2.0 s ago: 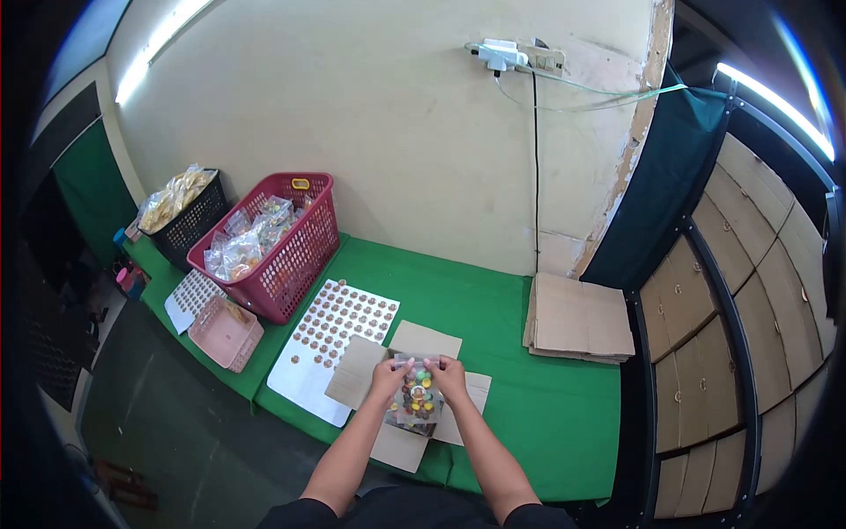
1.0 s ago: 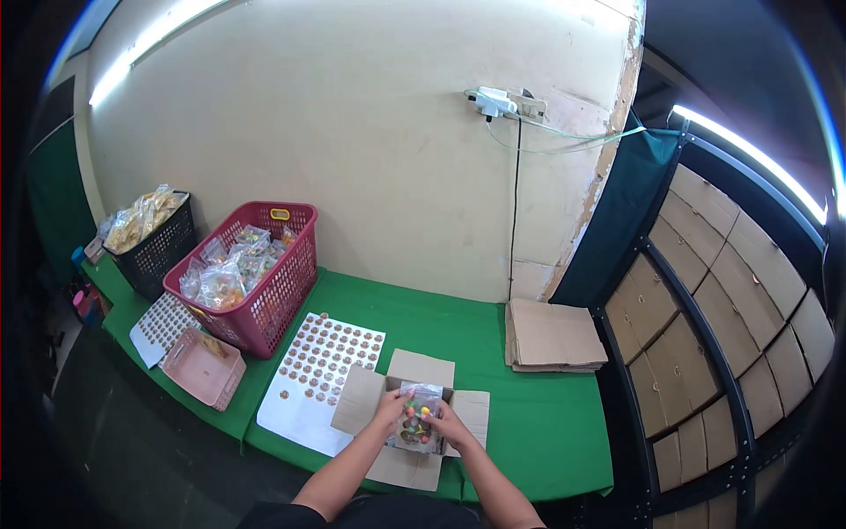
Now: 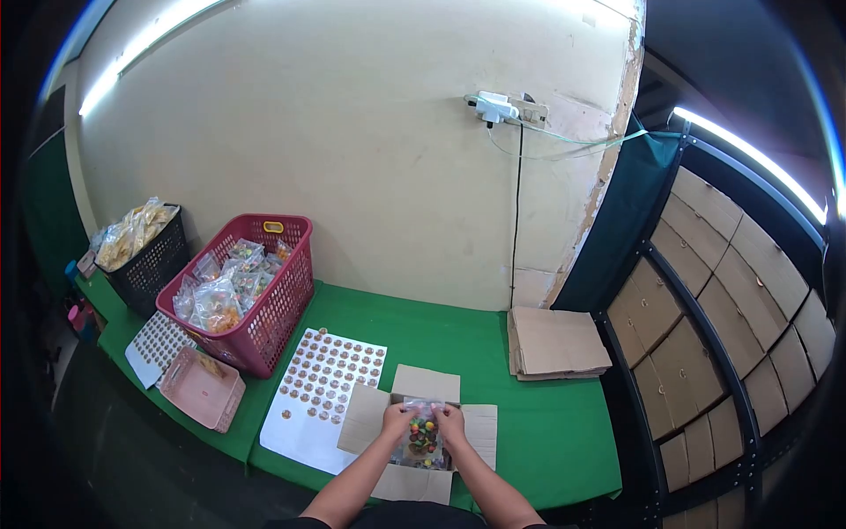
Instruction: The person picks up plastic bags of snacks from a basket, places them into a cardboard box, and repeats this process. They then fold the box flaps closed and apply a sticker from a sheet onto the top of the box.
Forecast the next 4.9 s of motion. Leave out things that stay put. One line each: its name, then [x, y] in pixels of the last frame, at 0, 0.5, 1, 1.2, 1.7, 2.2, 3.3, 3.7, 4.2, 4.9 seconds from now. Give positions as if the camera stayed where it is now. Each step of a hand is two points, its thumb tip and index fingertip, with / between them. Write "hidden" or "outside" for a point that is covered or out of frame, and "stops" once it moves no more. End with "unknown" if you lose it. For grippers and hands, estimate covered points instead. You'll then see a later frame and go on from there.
clear bag of colorful snacks: hidden hidden hidden hidden hidden hidden hidden hidden [198, 236] [236, 245]
left hand: [420, 404]/[421, 409] [412, 400]/[415, 405] [422, 419]/[424, 419] [425, 423]/[425, 425] [420, 422]/[418, 422] [433, 454]/[426, 431] [359, 424]/[352, 410] [249, 357]/[248, 343] [187, 267]/[189, 257] [240, 247]/[241, 233]
right hand: [432, 405]/[430, 409] [422, 421]/[438, 405] [425, 434]/[430, 424] [424, 437]/[429, 429] [438, 443]/[442, 424] [439, 450]/[439, 429] [427, 404]/[431, 398] [323, 343]/[328, 337] [248, 248]/[253, 244] [250, 249]/[264, 232]

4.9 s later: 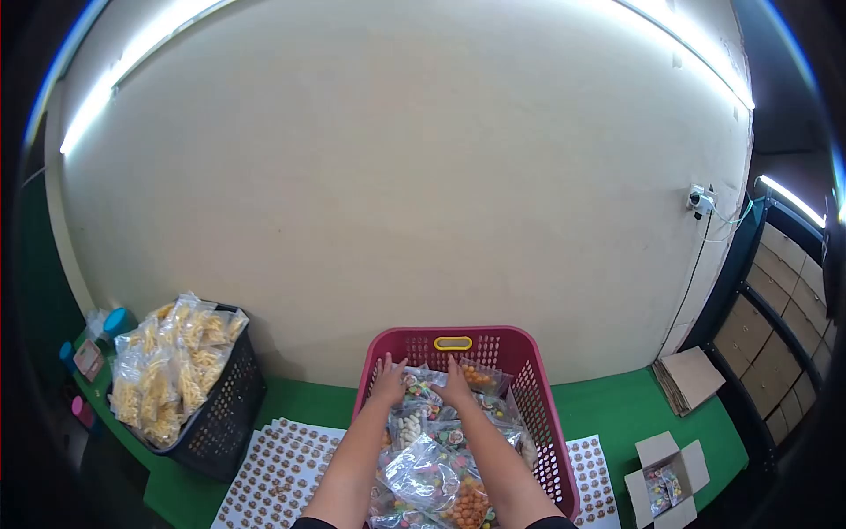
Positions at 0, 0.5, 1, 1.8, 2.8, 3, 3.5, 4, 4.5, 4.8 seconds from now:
clear bag of colorful snacks: [420, 386] [427, 379] [585, 392] [695, 479] [694, 472] [694, 472] [702, 467] [702, 477] [694, 483] [695, 479]
left hand: [409, 381]/[403, 360] [416, 392]/[408, 374] [574, 393]/[556, 386] [686, 467]/[684, 467] [680, 462]/[675, 464] [674, 465]/[670, 469] [673, 469]/[670, 474] [689, 467]/[683, 468] [678, 472]/[673, 474] [678, 470]/[676, 471]
right hand: [431, 382]/[451, 355] [446, 380]/[450, 351] [576, 401]/[575, 389] [687, 481]/[686, 476] [683, 460]/[679, 462] [684, 459]/[680, 462] [700, 448]/[700, 443] [689, 467]/[685, 467] stops

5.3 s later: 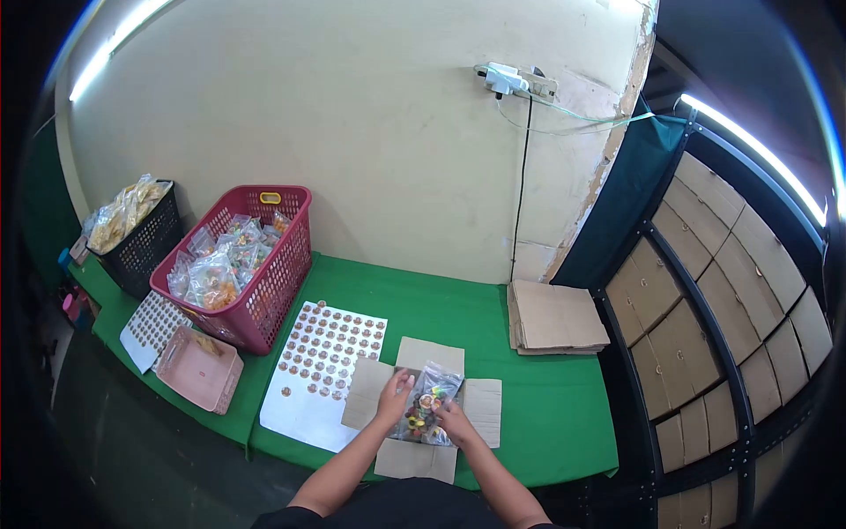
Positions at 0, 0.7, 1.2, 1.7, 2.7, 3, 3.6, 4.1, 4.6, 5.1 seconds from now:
clear bag of colorful snacks: [430, 401] [416, 411] [415, 414] [416, 407] [420, 410] [423, 409] stops
left hand: [409, 379]/[404, 372] [408, 409]/[411, 410] [410, 406]/[413, 407] [405, 401]/[396, 388] [422, 419]/[419, 407] [422, 418]/[406, 403] [300, 405]/[290, 388] [157, 400]/[152, 387] [112, 309]/[113, 301] [168, 230]/[174, 224]
right hand: [431, 405]/[429, 397] [418, 410]/[418, 413] [414, 418]/[418, 406] [425, 423]/[440, 399] [430, 431]/[436, 405] [438, 421]/[442, 402] [369, 377]/[370, 367] [242, 327]/[243, 317] [216, 275]/[220, 270] [213, 266]/[221, 262]

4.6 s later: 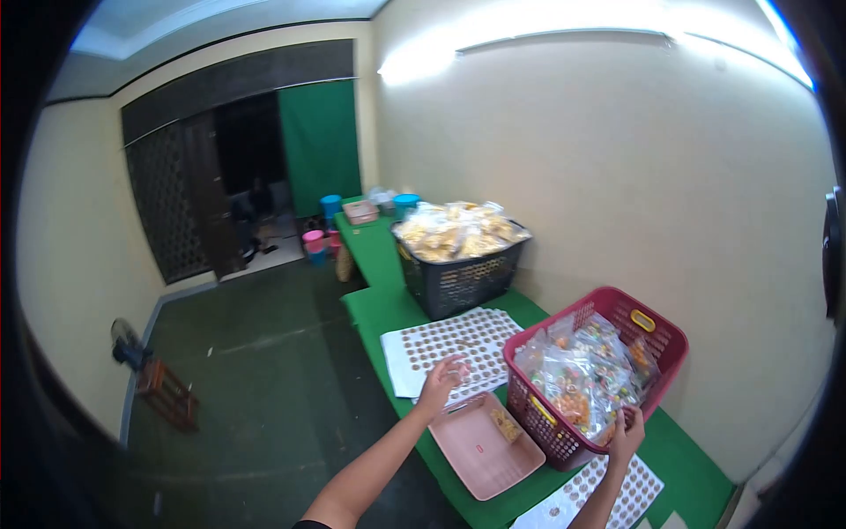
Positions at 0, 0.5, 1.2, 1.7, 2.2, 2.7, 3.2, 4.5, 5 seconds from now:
clear bag of colorful snacks: hidden hidden [610, 363] [635, 324] [677, 428] outside outside outside hidden
left hand: [461, 371]/[461, 358] [573, 322]/[577, 316] [600, 365]/[612, 351] [630, 332]/[629, 330] [669, 434]/[674, 429] outside outside outside outside
right hand: [621, 413]/[625, 408] [619, 400]/[625, 398] [610, 374]/[634, 366] [625, 336]/[633, 338] [660, 445]/[670, 442] outside outside outside outside

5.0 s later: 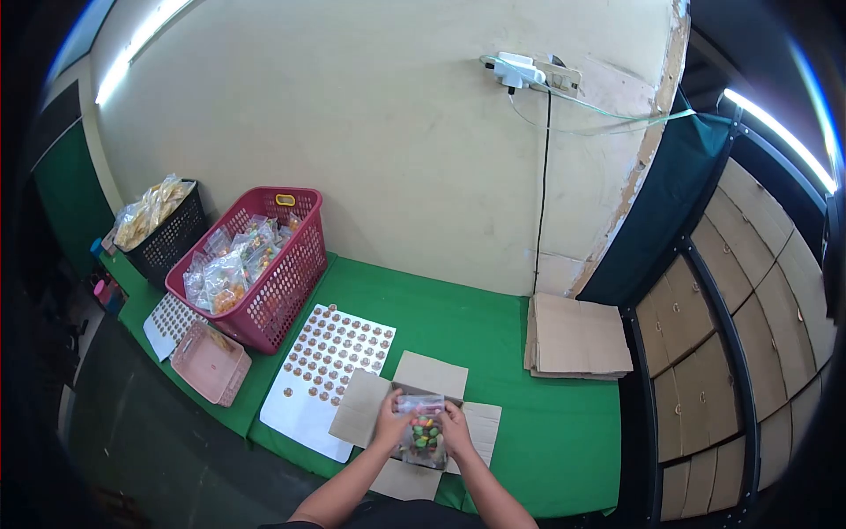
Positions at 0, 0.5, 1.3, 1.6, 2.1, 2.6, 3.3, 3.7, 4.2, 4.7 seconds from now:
clear bag of colorful snacks: [423, 430] [412, 432] [398, 436] [377, 425] [402, 429] [396, 424] [390, 429] hidden hidden hidden
left hand: [406, 401]/[400, 395] [399, 405]/[401, 399] [393, 422]/[396, 424] [369, 405]/[368, 403] [399, 420]/[385, 399] [403, 437]/[403, 413] [334, 413]/[322, 396] [391, 453]/[394, 439] [386, 455]/[381, 428] [384, 412]/[368, 395]
right hand: [434, 410]/[431, 405] [432, 414]/[441, 409] [394, 433]/[409, 419] [404, 431]/[427, 407] [410, 441]/[430, 414] [414, 440]/[429, 418] [458, 464]/[464, 449] [428, 507]/[417, 485] [457, 444]/[489, 427] [421, 471]/[429, 449]

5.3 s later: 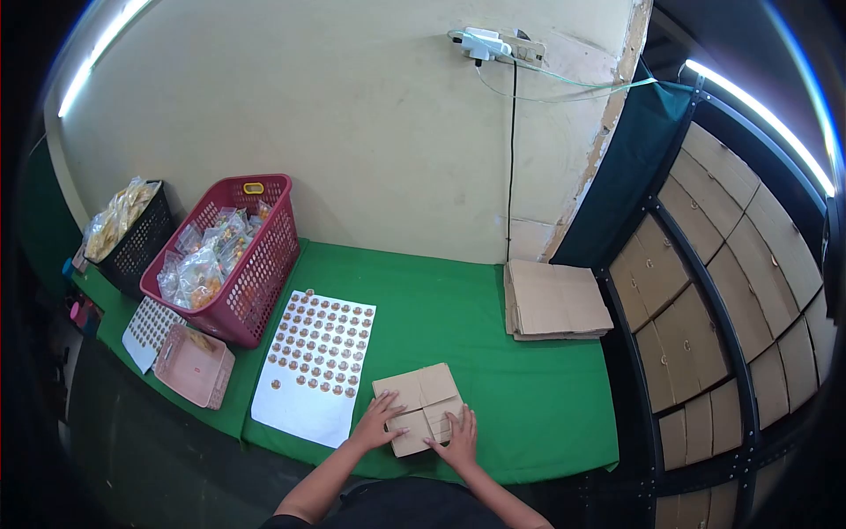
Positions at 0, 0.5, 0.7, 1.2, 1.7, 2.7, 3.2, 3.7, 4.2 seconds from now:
small cardboard box: [420, 407] [442, 410] [447, 411] [429, 413] [436, 416] [435, 412] [440, 411] stops
left hand: [408, 433]/[407, 410] [450, 462]/[450, 431] [438, 453]/[425, 421] [389, 452]/[387, 449] [432, 464]/[423, 432] [427, 438]/[420, 427] [436, 427]/[437, 411] [447, 434]/[421, 402] [443, 442]/[438, 408]
right hand: [426, 440]/[449, 415] [461, 413]/[456, 401] [448, 429]/[443, 421] [430, 434]/[433, 418] [435, 444]/[435, 430] [453, 445]/[446, 434] [440, 440]/[440, 426] [440, 432]/[445, 421] [434, 437]/[440, 431]

